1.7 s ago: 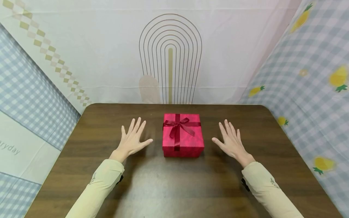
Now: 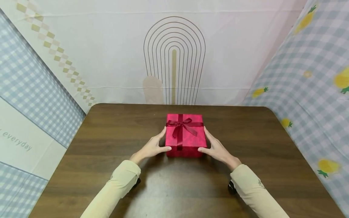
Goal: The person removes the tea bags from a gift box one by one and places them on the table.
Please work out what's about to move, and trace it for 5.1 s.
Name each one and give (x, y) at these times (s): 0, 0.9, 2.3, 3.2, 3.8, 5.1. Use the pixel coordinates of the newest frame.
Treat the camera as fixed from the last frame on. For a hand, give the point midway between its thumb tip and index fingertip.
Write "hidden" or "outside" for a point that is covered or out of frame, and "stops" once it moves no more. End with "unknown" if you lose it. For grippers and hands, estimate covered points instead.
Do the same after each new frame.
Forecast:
red gift box lid with ribbon bow: (185, 130) (186, 129) (185, 124) (154, 123) (131, 125) (128, 138)
left hand: (170, 137) (170, 136) (168, 132) (138, 130) (115, 134) (114, 146)

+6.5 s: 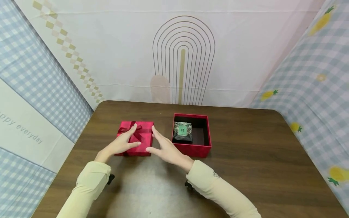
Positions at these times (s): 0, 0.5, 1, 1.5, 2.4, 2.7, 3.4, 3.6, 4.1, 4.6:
green tea bag packet: (183, 131) (183, 131) (183, 131) (183, 130) (188, 122) (192, 121) (202, 123) (205, 124) (213, 125) (219, 126)
left hand: (140, 133) (168, 129) (177, 135) stops
right hand: (151, 136) (188, 120) (193, 126) (190, 131) (192, 125) (197, 125) (208, 128) (211, 128) (219, 129) (226, 130)

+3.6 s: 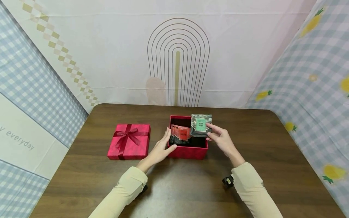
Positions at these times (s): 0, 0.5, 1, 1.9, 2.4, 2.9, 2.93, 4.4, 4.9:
green tea bag packet: (201, 125) (209, 126) (215, 128) (217, 136) stops
right hand: (208, 129) (216, 130) (222, 131) (223, 138) (223, 139) (224, 138) (224, 138) (216, 128) (206, 123)

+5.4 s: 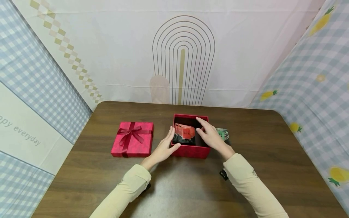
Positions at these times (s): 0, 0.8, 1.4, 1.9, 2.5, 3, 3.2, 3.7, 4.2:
red and black tea bag packet: (186, 134) (186, 134) (186, 135) (184, 134) (182, 130) (182, 129) (182, 129) (183, 126) (185, 124)
right hand: (198, 123) (189, 129) (190, 135) (189, 136) (186, 130) (183, 133) (183, 133) (188, 130) (190, 127)

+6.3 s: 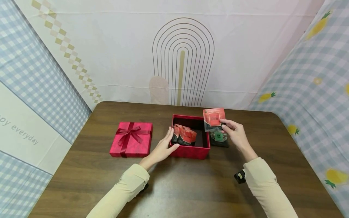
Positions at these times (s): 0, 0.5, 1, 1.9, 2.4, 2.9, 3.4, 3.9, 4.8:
red and black tea bag packet: (214, 120) (223, 121) (229, 124) (237, 129) (239, 137) stops
right hand: (222, 123) (230, 125) (236, 128) (245, 132) (246, 140) (245, 141) (245, 141) (239, 131) (211, 124)

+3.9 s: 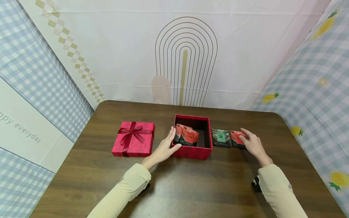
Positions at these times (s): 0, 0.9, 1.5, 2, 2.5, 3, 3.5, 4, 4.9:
red and black tea bag packet: (190, 137) (190, 137) (190, 137) (190, 137) (187, 137) (185, 136) (183, 138) (183, 138) (181, 134)
right hand: (242, 132) (213, 124) (196, 126) (189, 131) (191, 139) (189, 136) (188, 136) (188, 135) (187, 132)

